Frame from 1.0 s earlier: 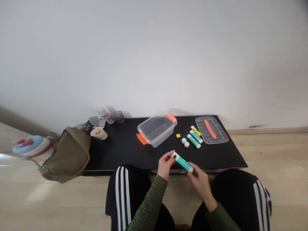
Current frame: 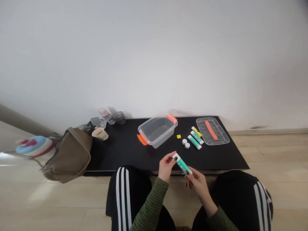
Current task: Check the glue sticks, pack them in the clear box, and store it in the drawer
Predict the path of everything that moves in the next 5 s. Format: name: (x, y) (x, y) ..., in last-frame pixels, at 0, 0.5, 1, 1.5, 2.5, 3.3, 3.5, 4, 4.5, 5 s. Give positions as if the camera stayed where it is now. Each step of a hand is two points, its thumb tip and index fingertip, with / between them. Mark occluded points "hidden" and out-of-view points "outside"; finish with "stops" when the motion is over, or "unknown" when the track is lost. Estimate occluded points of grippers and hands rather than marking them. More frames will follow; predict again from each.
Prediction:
green and white glue stick: (183, 165) (175, 154) (172, 142) (170, 145) stops
green and white glue stick: (194, 142) (194, 142) (194, 142) (194, 142) (195, 154) (192, 165) (192, 165) (190, 165) (189, 165) (176, 148)
white glue cap: (176, 157) (174, 145) (172, 139) stops
white glue cap: (187, 146) (187, 146) (188, 145) (203, 152) (210, 154) (200, 158) (200, 158) (198, 161) (195, 159) (179, 142)
left hand: (178, 158)/(176, 152) (177, 151)/(173, 146) (172, 145)/(172, 140) (193, 147)/(195, 145) (196, 158)/(193, 154) (188, 165)/(188, 165) (188, 163)/(188, 166) (189, 168)/(189, 165) (186, 171)/(189, 162) (175, 151)/(174, 147)
right hand: (188, 173)/(185, 168) (184, 161)/(181, 163) (188, 146)/(189, 143) (202, 153)/(205, 150) (211, 156)/(211, 150) (203, 159)/(199, 152) (202, 161)/(198, 153) (199, 162)/(196, 156) (195, 160)/(193, 155) (189, 143)/(186, 140)

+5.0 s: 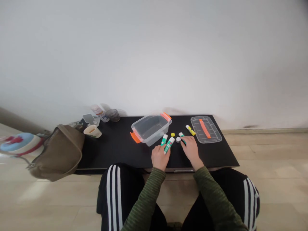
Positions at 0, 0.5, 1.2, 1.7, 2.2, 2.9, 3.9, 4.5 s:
green and white glue stick: (183, 137) (183, 137) (186, 137) (186, 143) (182, 146) (177, 148) (175, 145) (171, 143)
white glue cap: (178, 139) (179, 140) (188, 140) (193, 138) (186, 143) (186, 146) (178, 141) (175, 139)
left hand: (168, 149)/(167, 145) (169, 145)/(168, 144) (184, 142)/(181, 135) (179, 149)/(180, 142) (175, 154)/(178, 144) (176, 153)/(174, 146) (175, 155)/(175, 149) (172, 154)/(173, 148)
right hand: (182, 142)/(179, 139) (181, 142)/(178, 138) (189, 141)/(189, 139) (194, 139)/(194, 136) (188, 144)/(185, 138) (186, 149)/(184, 143) (179, 140)/(178, 140) (176, 139)/(175, 137)

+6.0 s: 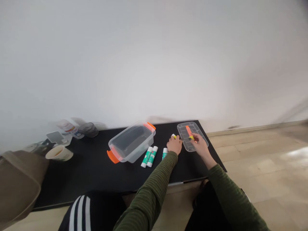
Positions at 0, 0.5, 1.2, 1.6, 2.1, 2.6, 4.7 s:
yellow glue stick: (175, 138) (177, 139) (168, 148) (165, 149) (161, 154) (161, 155) (122, 155)
yellow glue cap: (192, 137) (186, 136) (171, 141) (167, 144) (164, 149) (163, 149) hidden
left hand: (181, 140)/(179, 138) (176, 144)/(177, 140) (169, 153)/(169, 146) (166, 154)/(166, 148) (162, 158)/(163, 153) (163, 159)/(163, 153) (118, 149)/(116, 142)
right hand: (191, 139)/(191, 134) (186, 137)/(186, 131) (173, 144)/(171, 138) (169, 147)/(169, 142) (165, 150)/(166, 147) (162, 154)/(164, 146) (146, 141)/(143, 139)

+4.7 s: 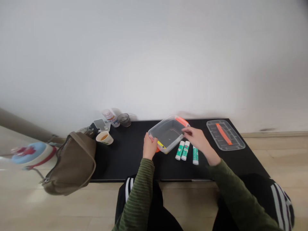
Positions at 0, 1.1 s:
green and white glue stick: (195, 155) (194, 138)
right hand: (185, 134)/(181, 132) (192, 141)/(193, 139)

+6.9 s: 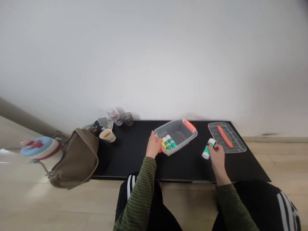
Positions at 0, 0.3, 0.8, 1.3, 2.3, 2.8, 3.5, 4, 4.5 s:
green and white glue stick: (208, 149) (205, 136) (194, 148) (195, 148) (197, 150) stops
white glue cap: (212, 141) (205, 125) (191, 141) (192, 142) (197, 143) (197, 143) hidden hidden hidden
clear plastic box with orange latches: (175, 137) (185, 142) (189, 146) (190, 146) (191, 146) stops
clear lid with orange handle: (227, 137) (227, 137) (227, 137) (227, 137) (229, 134) (224, 125) (192, 143) stops
left hand: (160, 139)/(153, 131) (167, 141)/(162, 131) (172, 143)/(168, 132) (171, 143)/(168, 131) (173, 140)/(171, 135) (172, 139)/(173, 137) (170, 137)/(174, 139) (171, 137)/(173, 139) (171, 137)/(170, 136)
right hand: (208, 144)/(212, 148) (203, 135)/(210, 136) (192, 148)/(192, 146) unknown

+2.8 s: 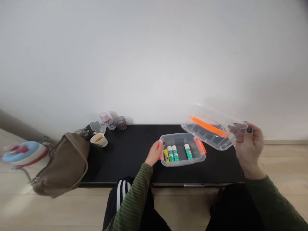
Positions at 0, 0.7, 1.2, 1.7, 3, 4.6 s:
clear plastic box with orange latches: (182, 150) (183, 150) (183, 151) (183, 151) (182, 152) (181, 157)
clear lid with orange handle: (211, 129) (183, 146) (183, 148) (183, 149) (181, 149) (181, 153)
left hand: (164, 143)/(165, 141) (162, 141)/(166, 143) (162, 141)/(165, 143) (163, 141)/(162, 140) (164, 149)/(159, 142) (165, 159)/(161, 159)
right hand: (246, 130)/(244, 125) (195, 130)/(195, 130) (194, 133)/(192, 132) (194, 133)/(192, 133) (198, 149)/(201, 139) (192, 186)/(196, 187)

